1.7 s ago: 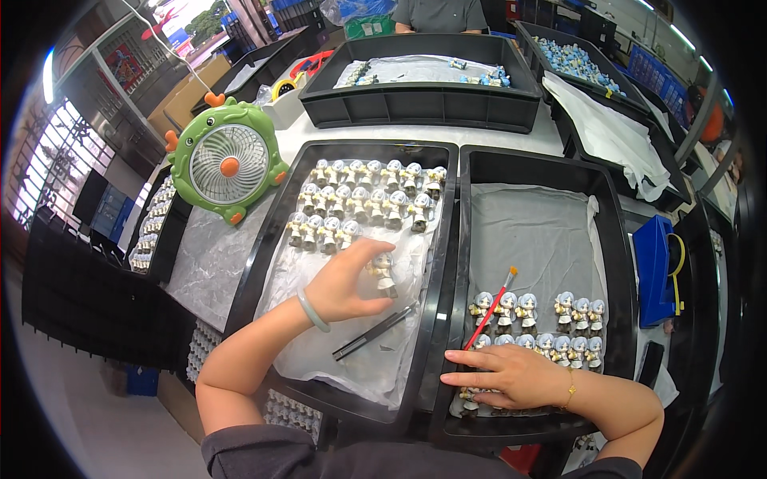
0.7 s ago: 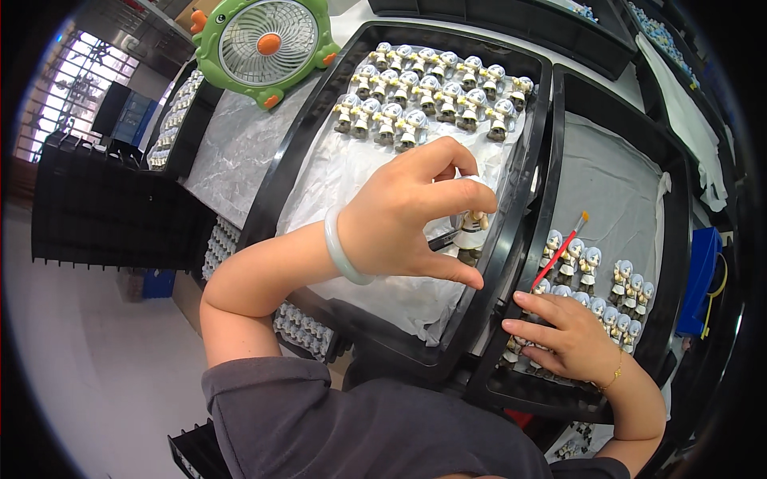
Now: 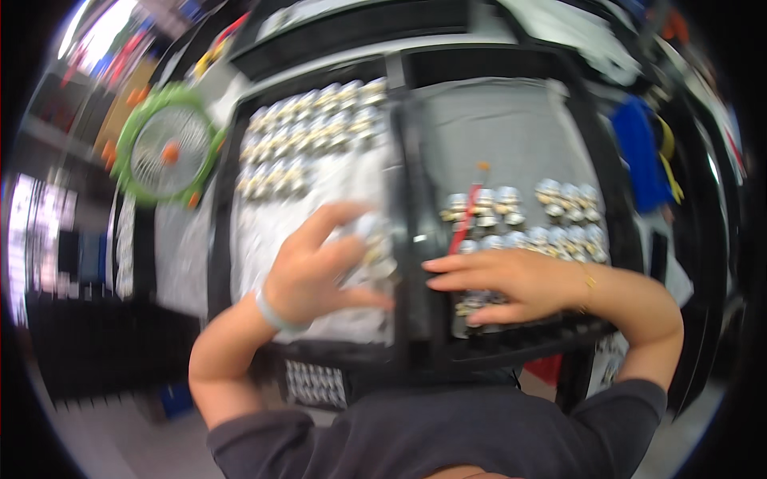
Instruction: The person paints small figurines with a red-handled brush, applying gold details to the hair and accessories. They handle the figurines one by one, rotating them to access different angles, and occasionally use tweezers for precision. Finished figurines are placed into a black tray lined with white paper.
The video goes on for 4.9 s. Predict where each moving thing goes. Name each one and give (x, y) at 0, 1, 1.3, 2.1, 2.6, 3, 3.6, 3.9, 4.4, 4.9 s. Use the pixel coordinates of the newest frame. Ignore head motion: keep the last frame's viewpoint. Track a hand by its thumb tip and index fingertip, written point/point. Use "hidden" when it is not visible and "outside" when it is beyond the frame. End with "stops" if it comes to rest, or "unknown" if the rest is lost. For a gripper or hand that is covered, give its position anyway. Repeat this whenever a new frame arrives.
blue-haired figurine: (375, 249) (606, 378) hidden hidden hidden hidden hidden hidden hidden hidden
blue-haired figurine: (509, 206) (509, 206) (509, 206) (353, 217) (361, 238) (367, 236) (311, 168) (327, 172) (316, 170) (316, 170)
left hand: (382, 305)/(364, 253) (510, 139)/(526, 117) (478, 173)/(479, 159) (337, 252)/(361, 171) (369, 285)/(362, 183) (369, 263)/(359, 192) (316, 188)/(300, 143) (310, 193)/(316, 152) (360, 182)/(368, 137) (541, 190)/(525, 176)
right hand: (474, 317)/(436, 281) (617, 372)/(619, 374) (688, 332)/(692, 323) (456, 348)/(423, 321) (467, 344)/(425, 325) (473, 338)/(427, 326) (470, 337)/(425, 327) (466, 335)/(424, 324) (452, 337)/(415, 323) (448, 335)/(409, 324)

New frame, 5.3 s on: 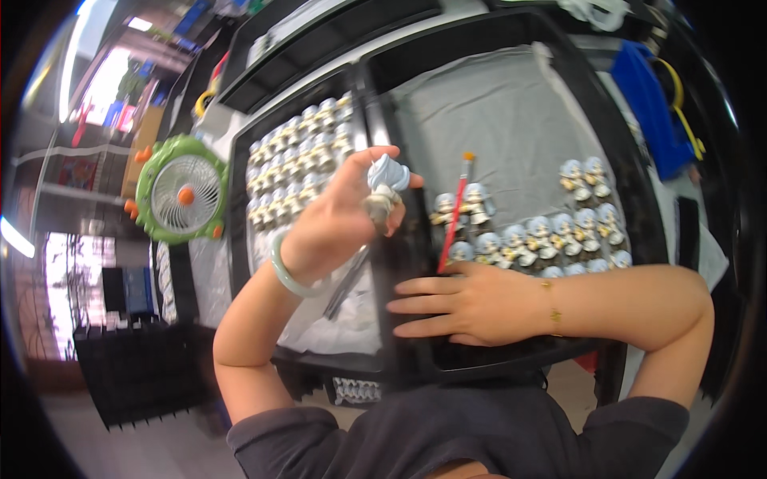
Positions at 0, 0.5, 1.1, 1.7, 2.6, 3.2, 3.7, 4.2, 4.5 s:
blue-haired figurine: (385, 192) (327, 256) (312, 237) hidden hidden hidden (326, 186) stops
blue-haired figurine: (574, 180) (574, 180) (574, 180) (574, 180) (545, 161) (358, 239) (352, 250) (364, 260) (363, 257)
left hand: (377, 219)/(392, 148) (358, 297)/(324, 210) (342, 263)/(311, 196) (341, 210)/(325, 164) (539, 154)/(533, 139) (348, 282)/(361, 196) (368, 289)/(331, 205) (383, 283)/(352, 216) (381, 275)/(346, 210)
right hand: (455, 339)/(403, 335) (461, 335)/(415, 333) (467, 331)/(418, 332) (462, 336)/(409, 332) (438, 336)/(388, 329) (451, 337)/(400, 331) (466, 334)/(412, 332) (468, 331)/(418, 332) (470, 331)/(420, 331)

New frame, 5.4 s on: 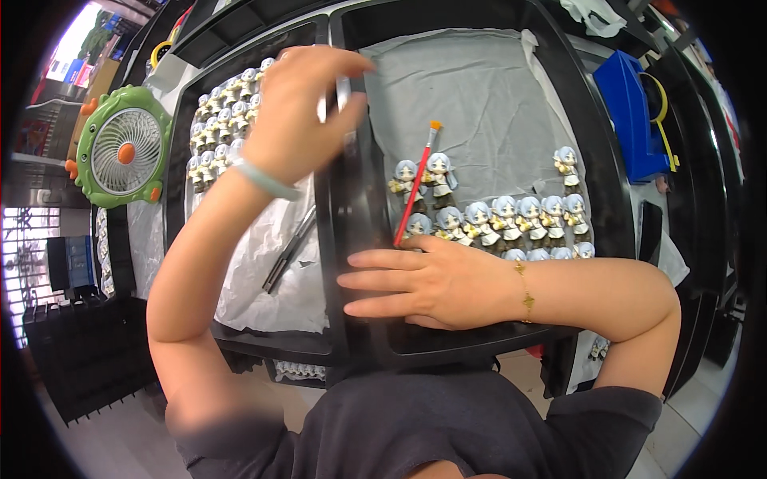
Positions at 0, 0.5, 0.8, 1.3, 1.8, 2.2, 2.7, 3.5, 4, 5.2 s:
blue-haired figurine: (440, 177) (458, 132) (303, 181) (314, 216) (145, 162) hidden hidden hidden hidden hidden
left hand: (354, 104)/(365, 75) (444, 115)/(454, 98) (284, 232)/(329, 122) (324, 252)/(317, 171) (177, 186)/(150, 134) (189, 241)/(184, 202) (197, 210)/(189, 164) (406, 153)/(402, 135) (398, 169)/(396, 151) (391, 169)/(396, 148)
right hand: (410, 318)/(357, 311) (402, 309)/(356, 311) (413, 317)/(356, 311) (418, 315)/(365, 310) (418, 310)/(364, 309) (397, 315)/(343, 312) (384, 308)/(334, 305) (373, 303)/(323, 298) stops

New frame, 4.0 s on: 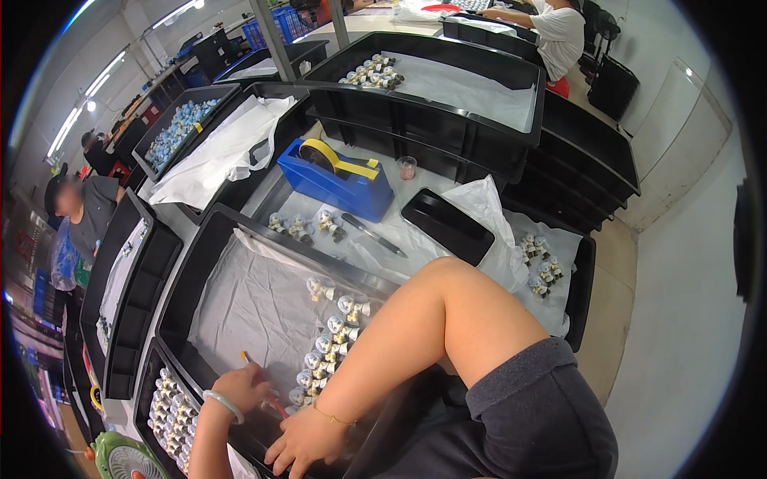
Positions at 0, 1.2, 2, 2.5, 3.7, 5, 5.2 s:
red-handled paintbrush: (268, 393) (268, 393) (268, 393) (271, 396) (230, 349) (222, 353) (221, 353)
left hand: (265, 387)/(258, 377) (261, 392)/(254, 377) (261, 391)/(254, 376) (265, 390)/(255, 375) (223, 363)/(211, 341) (250, 377)/(245, 366) (251, 374)/(249, 366)
right hand: (328, 463)/outside (328, 463)/outside (302, 455)/(284, 455) (283, 381)/(281, 376) (226, 356)/(234, 363) (221, 361)/(225, 367) (219, 362)/(224, 368)

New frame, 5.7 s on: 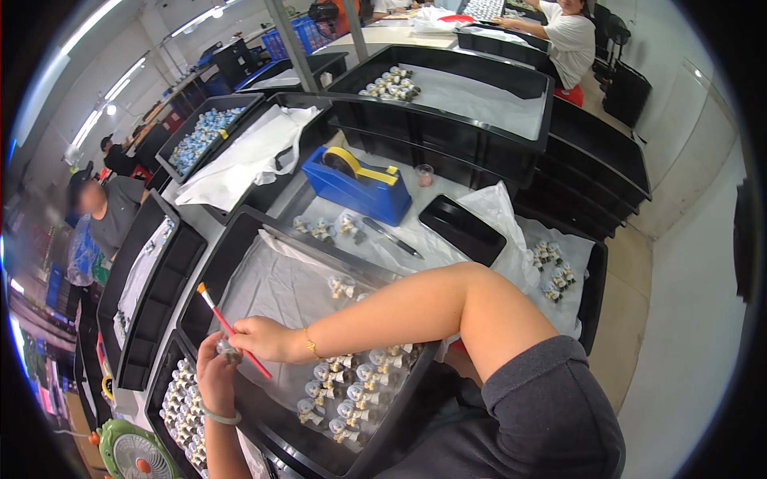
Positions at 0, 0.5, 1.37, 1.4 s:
red-handled paintbrush: (234, 332) (247, 333) stops
blue-haired figurine: (229, 351) (219, 432) (243, 444) (243, 445)
left hand: (222, 357)/(221, 337) (253, 448)/(205, 408) (279, 448)/(231, 422) (280, 449)/(231, 422)
right hand: (231, 341)/(235, 351) (243, 344)/(253, 351) (248, 348)/(262, 356) (248, 349)/(263, 357)

